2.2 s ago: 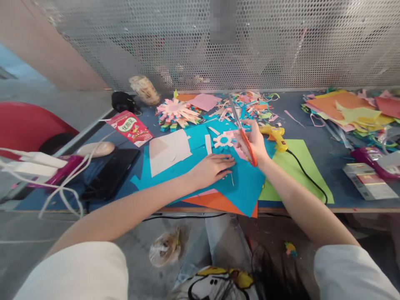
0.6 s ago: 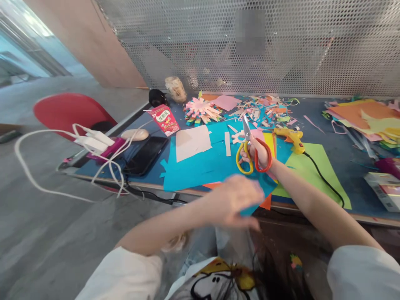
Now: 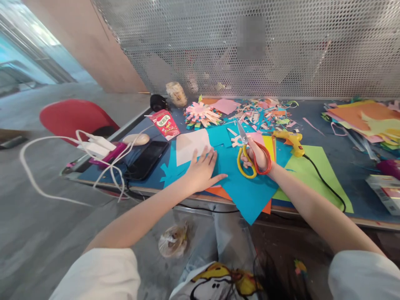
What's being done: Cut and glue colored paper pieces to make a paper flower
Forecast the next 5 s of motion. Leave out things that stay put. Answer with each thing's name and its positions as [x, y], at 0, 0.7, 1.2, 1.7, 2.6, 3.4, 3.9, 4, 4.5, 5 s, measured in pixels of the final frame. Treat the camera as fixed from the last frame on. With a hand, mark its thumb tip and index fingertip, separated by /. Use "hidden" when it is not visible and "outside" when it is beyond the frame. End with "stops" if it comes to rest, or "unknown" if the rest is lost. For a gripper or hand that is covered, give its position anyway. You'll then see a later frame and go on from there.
left hand: [228, 177]/[218, 154] [226, 150]/[236, 134] [230, 150]/[238, 154] [231, 156]/[240, 165] [230, 151]/[236, 130] [230, 149]/[244, 144] [230, 152]/[236, 130] [232, 153]/[238, 131] [231, 152]/[241, 150] [232, 154]/[242, 160]
right hand: [248, 133]/[245, 154] [246, 136]/[242, 145] [246, 137]/[241, 146] stops

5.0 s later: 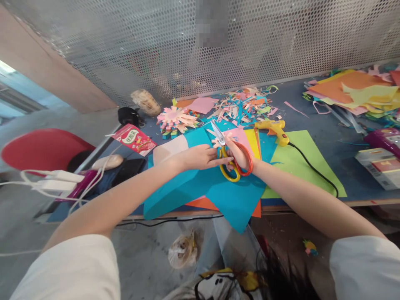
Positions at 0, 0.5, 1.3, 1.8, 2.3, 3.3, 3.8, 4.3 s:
red and yellow scissors: [229, 152] [230, 152] [229, 153] [231, 153] [232, 152] [233, 152] [234, 151] [239, 148]
large blue paper sheet: [209, 183] [209, 183] [208, 171] [203, 175] [212, 180] [207, 183] stops
left hand: [214, 157]/[227, 160] [210, 165]/[211, 138] [206, 198]/[217, 177] [221, 242]/[223, 204] [226, 202]/[210, 166] [213, 152]/[212, 134] [213, 153]/[222, 142] [217, 159]/[233, 170]
right hand: [223, 135]/[220, 149] [223, 134]/[222, 151] [222, 135]/[222, 152] [221, 137]/[225, 156] [222, 134]/[229, 160] [225, 135]/[229, 160] [227, 133]/[227, 157] [232, 124]/[237, 150]

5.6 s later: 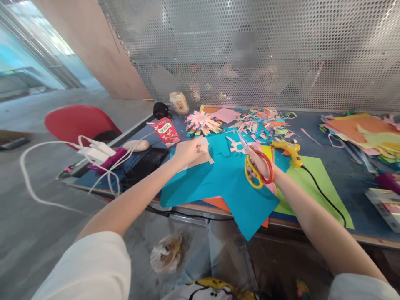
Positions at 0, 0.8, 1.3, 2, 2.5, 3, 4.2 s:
red and yellow scissors: [254, 161] [253, 162] [254, 162] [262, 147] [267, 144] [265, 143] [259, 155]
pale pink paper strip: [209, 157] [220, 170] [222, 166] [246, 153] [243, 150] [235, 142] [241, 146]
left hand: [204, 152]/[203, 137] [215, 167]/[216, 160] [213, 165]/[214, 164] [249, 159]/[246, 144] [241, 154]/[241, 145] [237, 151]/[238, 144] [237, 160]/[245, 160]
right hand: [244, 145]/[246, 154] [242, 147]/[244, 152] [243, 145]/[242, 153] [243, 151]/[258, 138] [249, 146]/[257, 134] [244, 150]/[252, 141] [241, 154]/[248, 160]

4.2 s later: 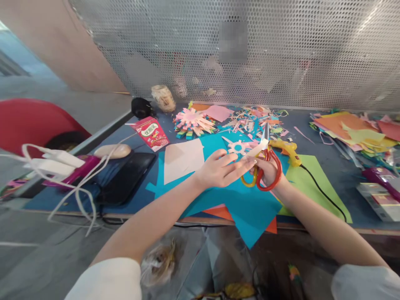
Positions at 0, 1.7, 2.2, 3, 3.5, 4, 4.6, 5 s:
red and yellow scissors: [264, 158] [268, 150] [257, 158] [248, 165] stops
pale pink paper strip: [253, 153] [257, 149] [247, 159] [202, 125] [205, 126] stops
left hand: [242, 166]/[252, 165] [248, 173]/[250, 173] [247, 162]/[241, 173] [210, 132]/[213, 145] [214, 135]/[218, 143] stops
right hand: [245, 158]/[252, 164] [251, 151]/[262, 150] [240, 165]/[250, 148] [240, 175]/[244, 147] stops

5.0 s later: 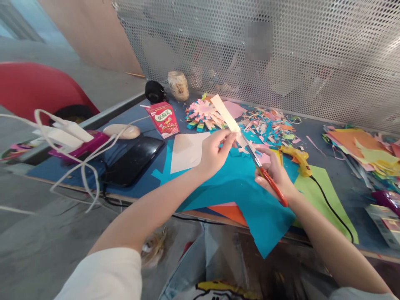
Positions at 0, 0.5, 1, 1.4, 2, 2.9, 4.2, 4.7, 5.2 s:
red and yellow scissors: [262, 169] [263, 170] [263, 170] [264, 171] [265, 172] [264, 172] [264, 172] [265, 172] [272, 166]
pale pink paper strip: [228, 119] [228, 122] [232, 125] [235, 127] [238, 133] [241, 136] [242, 139] [246, 144] [241, 135]
left hand: [236, 133]/[237, 142] [236, 134]/[236, 145] [239, 137]/[237, 150] [242, 138]/[239, 152] [246, 142]/[243, 156] [241, 138]/[238, 150] [245, 140]/[240, 154] [249, 144]/[243, 158] [246, 141]/[245, 152]
right hand: [254, 178]/[257, 150] [253, 179]/[256, 151] [254, 181]/[257, 151] [256, 181]/[257, 151] [257, 182]/[257, 152] [256, 182]/[257, 152] [255, 182]/[257, 153] [258, 182]/[258, 152] [265, 174]/[266, 150]

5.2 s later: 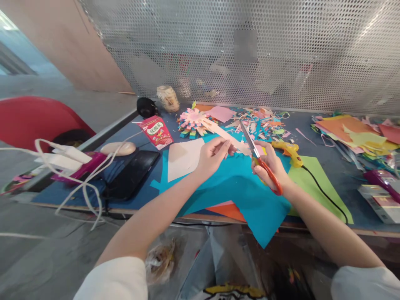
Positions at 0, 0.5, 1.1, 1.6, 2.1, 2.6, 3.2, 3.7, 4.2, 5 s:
red and yellow scissors: [259, 160] [258, 160] [258, 163] [258, 166] [255, 163] [254, 166] [255, 164] [270, 152] [268, 154] [265, 152]
pale pink paper strip: [226, 136] [226, 137] [227, 138] [233, 140] [207, 159] [209, 174] stops
pale pink paper strip: hidden hidden hidden hidden hidden [201, 150] [210, 143] [247, 153] [245, 159] [229, 135]
left hand: [232, 141]/[233, 150] [230, 143]/[223, 138] [230, 137]/[221, 130] [234, 144]/[221, 131] [215, 148]/[214, 151] [198, 155]/[200, 154] [210, 150]/[205, 135] [242, 159]/[240, 145] [236, 154]/[246, 141] [236, 139]/[233, 144]
right hand: [251, 168]/[252, 146] [245, 168]/[252, 143] [244, 168]/[252, 143] [244, 170]/[248, 147] [242, 168]/[249, 145] [241, 168]/[247, 145] [242, 166]/[248, 144] [254, 152]/[266, 139] [253, 155]/[259, 144] [251, 153]/[258, 140]

